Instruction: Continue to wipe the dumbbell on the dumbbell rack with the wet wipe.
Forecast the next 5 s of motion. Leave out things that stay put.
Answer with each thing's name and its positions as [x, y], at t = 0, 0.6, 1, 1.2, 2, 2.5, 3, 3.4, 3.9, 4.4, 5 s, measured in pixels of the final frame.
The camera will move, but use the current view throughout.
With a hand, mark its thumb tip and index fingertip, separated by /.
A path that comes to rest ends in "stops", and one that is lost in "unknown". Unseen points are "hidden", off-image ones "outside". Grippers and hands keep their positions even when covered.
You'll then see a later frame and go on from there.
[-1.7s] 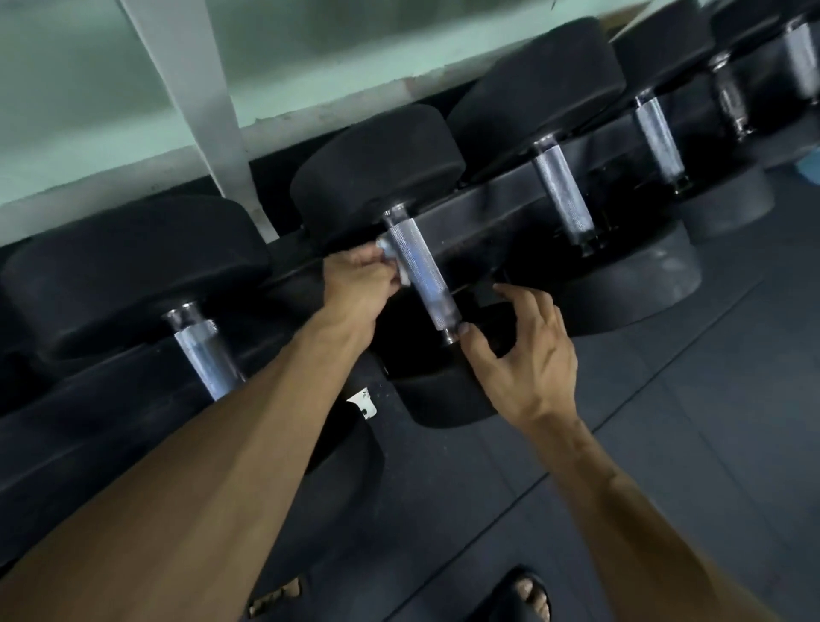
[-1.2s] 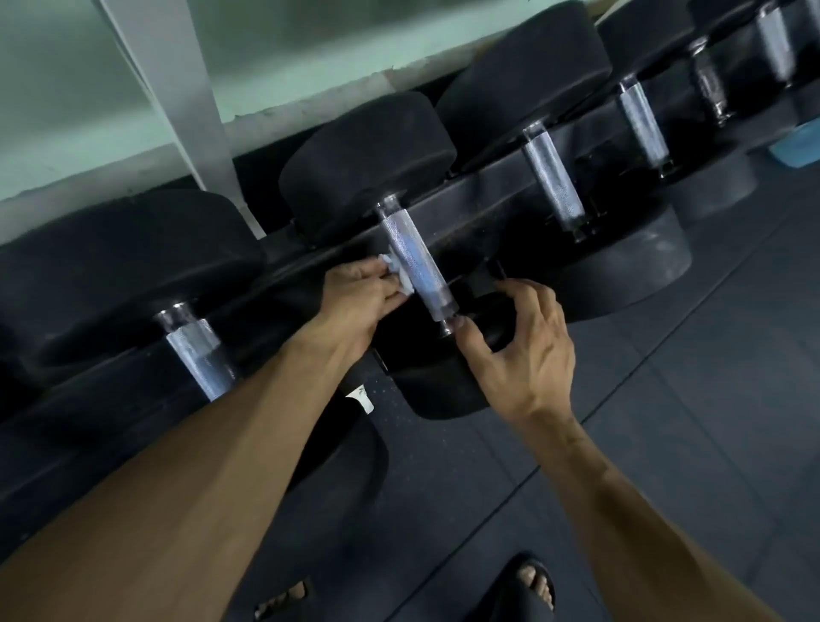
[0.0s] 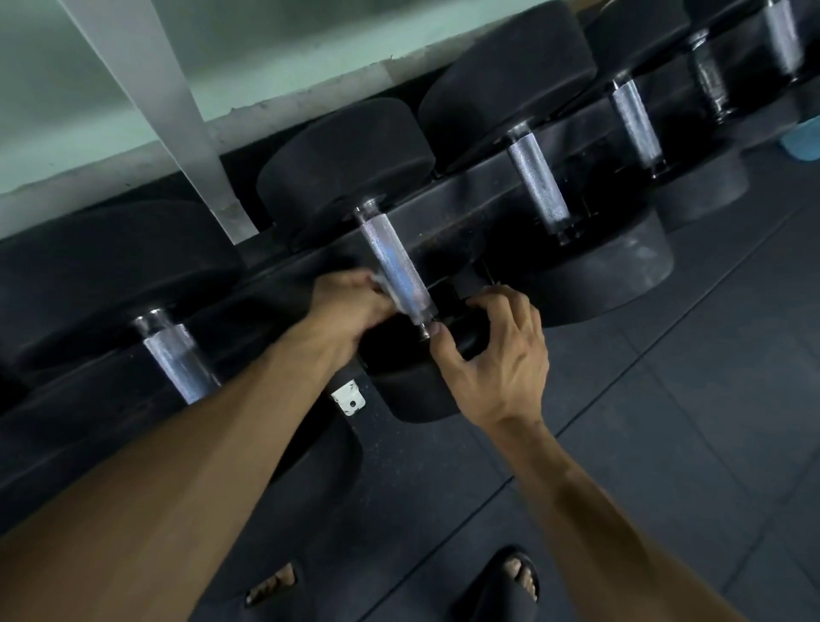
crumpled blue-white wet wipe: [386, 290] [390, 292] [378, 268] [359, 230] [365, 236] [392, 280] [397, 277] [390, 268] [374, 227] [402, 248] [441, 284]
left hand: [393, 310]/[397, 287] [402, 311]/[410, 291] [387, 283]/[385, 269] [370, 241]/[354, 232] [386, 247]/[367, 249] [408, 290]/[395, 288] [411, 284]/[397, 283] [387, 282]/[389, 257] [360, 237]/[361, 212] [392, 258]/[398, 240] [428, 305]/[445, 304]
right hand: [435, 321]/[467, 306] [437, 322]/[466, 309] [436, 323]/[466, 309] [435, 324]/[466, 309] [435, 325]/[460, 310] [436, 332]/[460, 294] [444, 325]/[460, 282] [444, 325]/[459, 293] [444, 326]/[458, 296] [444, 327]/[458, 293] [446, 327]/[478, 281]

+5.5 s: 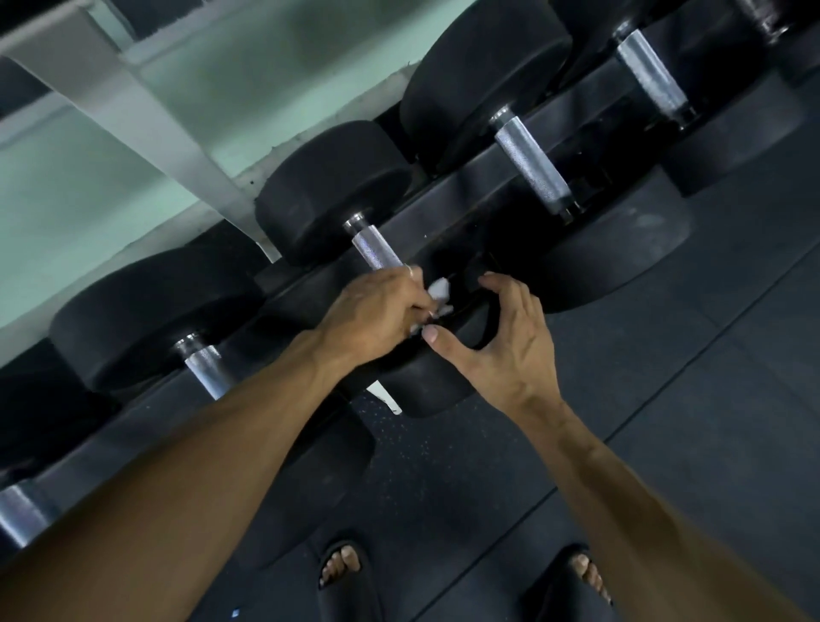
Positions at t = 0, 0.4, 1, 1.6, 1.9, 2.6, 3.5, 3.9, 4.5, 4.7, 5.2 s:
crumpled blue-white wet wipe: [438, 296] [443, 299] [421, 262] [374, 370] [279, 453] [242, 344] [211, 345] [219, 353] [274, 431] [212, 358] [225, 356]
left hand: [422, 311]/[430, 310] [433, 310]/[435, 315] [414, 262]/[412, 272] [362, 389]/[365, 376] [260, 461]/[262, 445] [233, 467]/[242, 467] [233, 469]/[250, 475] [232, 472]/[249, 477] [229, 471]/[247, 479] stops
right hand: [428, 325]/[480, 278] [426, 325]/[481, 275] [426, 329]/[478, 278] [376, 406]/[348, 335] [287, 466]/[264, 433] [245, 344]/[229, 341] [218, 351]/[198, 349] [229, 353]/[207, 356] [285, 425]/[276, 435] [221, 352]/[211, 362] [225, 359]/[213, 366]

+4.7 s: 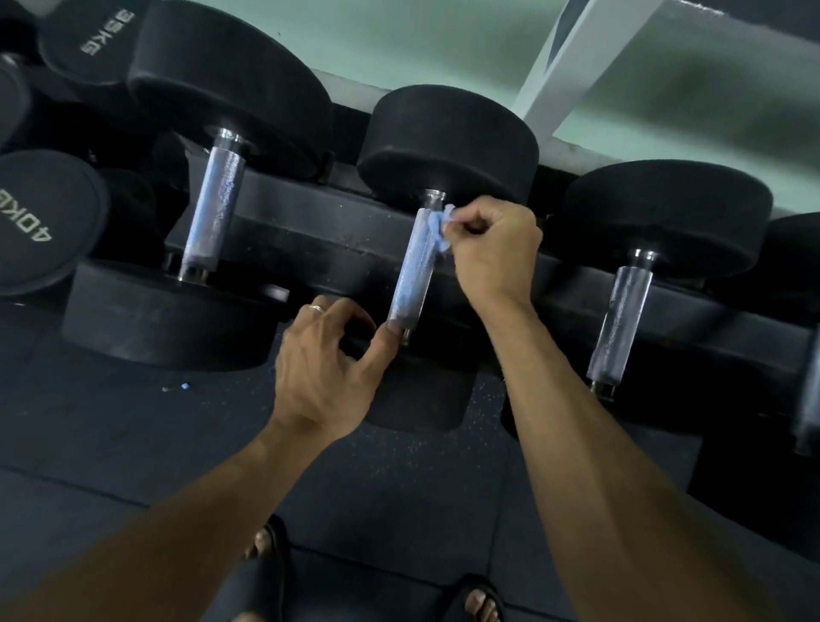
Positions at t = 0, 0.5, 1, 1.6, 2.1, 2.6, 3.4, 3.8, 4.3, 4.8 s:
crumpled blue-white wet wipe: [442, 228] [445, 236] [420, 325] [424, 322] [444, 258] [439, 275] [431, 236] [416, 247] [394, 308] [438, 326]
right hand: [450, 231]/[441, 230] [439, 238]/[434, 233] [417, 331]/[422, 330] [422, 330]/[417, 308] [436, 258]/[434, 235] [431, 282]/[422, 257] [478, 228]/[425, 223] [479, 230]/[404, 247] [434, 274]/[400, 300] [449, 336]/[426, 313]

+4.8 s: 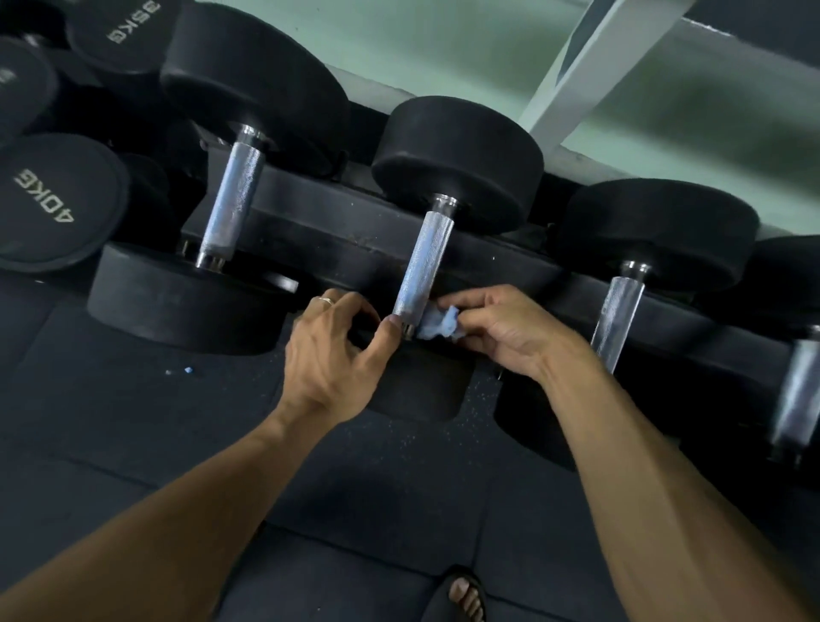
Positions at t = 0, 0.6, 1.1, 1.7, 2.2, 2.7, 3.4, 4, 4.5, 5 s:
crumpled blue-white wet wipe: [439, 323] [388, 283] [400, 245] [422, 216] [416, 243] [413, 246] [414, 257] [411, 258] [392, 304] [401, 264]
left hand: [395, 314]/[379, 330] [391, 316]/[398, 301] [402, 239]/[404, 233] [420, 235]/[426, 218] [412, 264]/[421, 243] [415, 256]/[415, 245] [408, 275]/[417, 258] [402, 280]/[415, 259] [378, 315]/[394, 305] [398, 283]/[400, 263]
right hand: [449, 334]/[429, 310] [395, 292]/[403, 285] [405, 307]/[425, 312] [383, 313]/[444, 322] [390, 316]/[440, 330] [392, 316]/[436, 333] stops

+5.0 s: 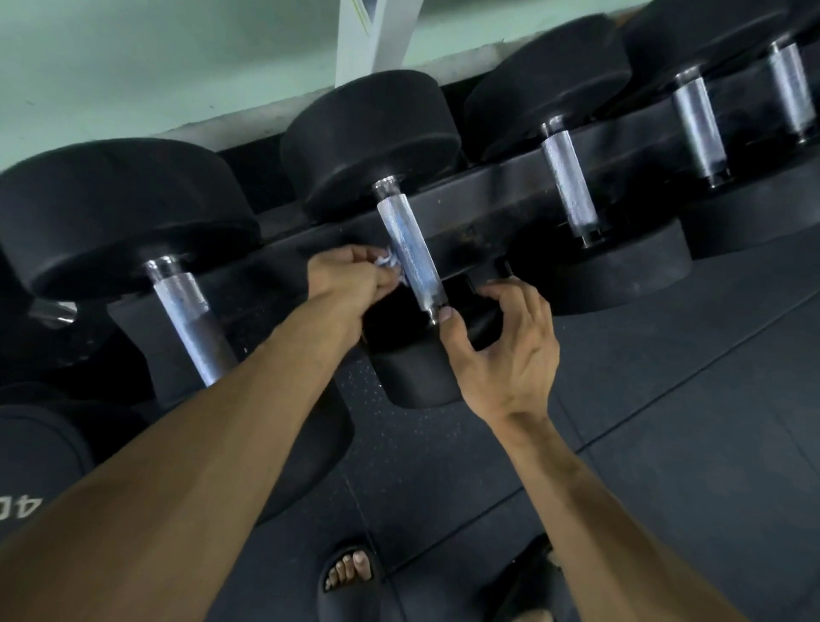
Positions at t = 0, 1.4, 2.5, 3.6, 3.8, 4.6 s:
crumpled blue-white wet wipe: [389, 264] [372, 213] [374, 202] [394, 248] [411, 283] [406, 260]
left hand: [397, 281]/[390, 264] [389, 223]/[370, 215] [391, 207]/[370, 203] [415, 253]/[403, 246] [431, 291]/[418, 282] [417, 263]/[413, 249]
right hand: [447, 307]/[476, 293] [445, 307]/[474, 298] [448, 309]/[472, 302] [444, 310]/[480, 285] [442, 329]/[481, 285] [440, 328]/[476, 294]

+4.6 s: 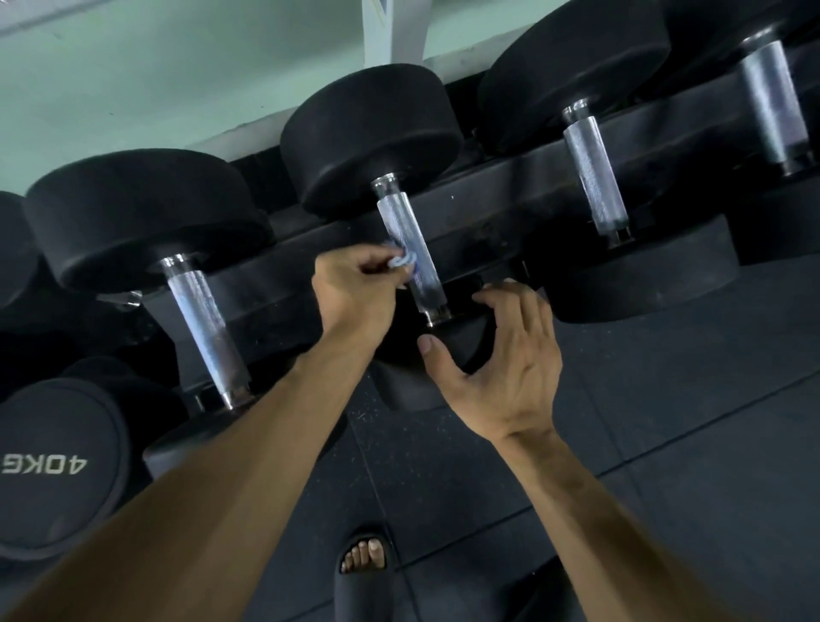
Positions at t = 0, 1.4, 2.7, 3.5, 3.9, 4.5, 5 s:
crumpled blue-white wet wipe: [402, 262] [423, 267] [423, 238] [451, 301] [381, 344] [245, 431] [244, 353]
left hand: [415, 264]/[409, 250] [414, 267]/[427, 257] [405, 236]/[430, 225] [435, 288]/[452, 281] [367, 350]/[388, 339] [258, 438]/[230, 437] [181, 419]/[157, 398]
right hand: [424, 334]/[473, 299] [424, 334]/[473, 305] [429, 342]/[503, 279] [430, 362]/[523, 287] [406, 331]/[402, 286] [239, 432]/[226, 436] [243, 345]/[245, 315]

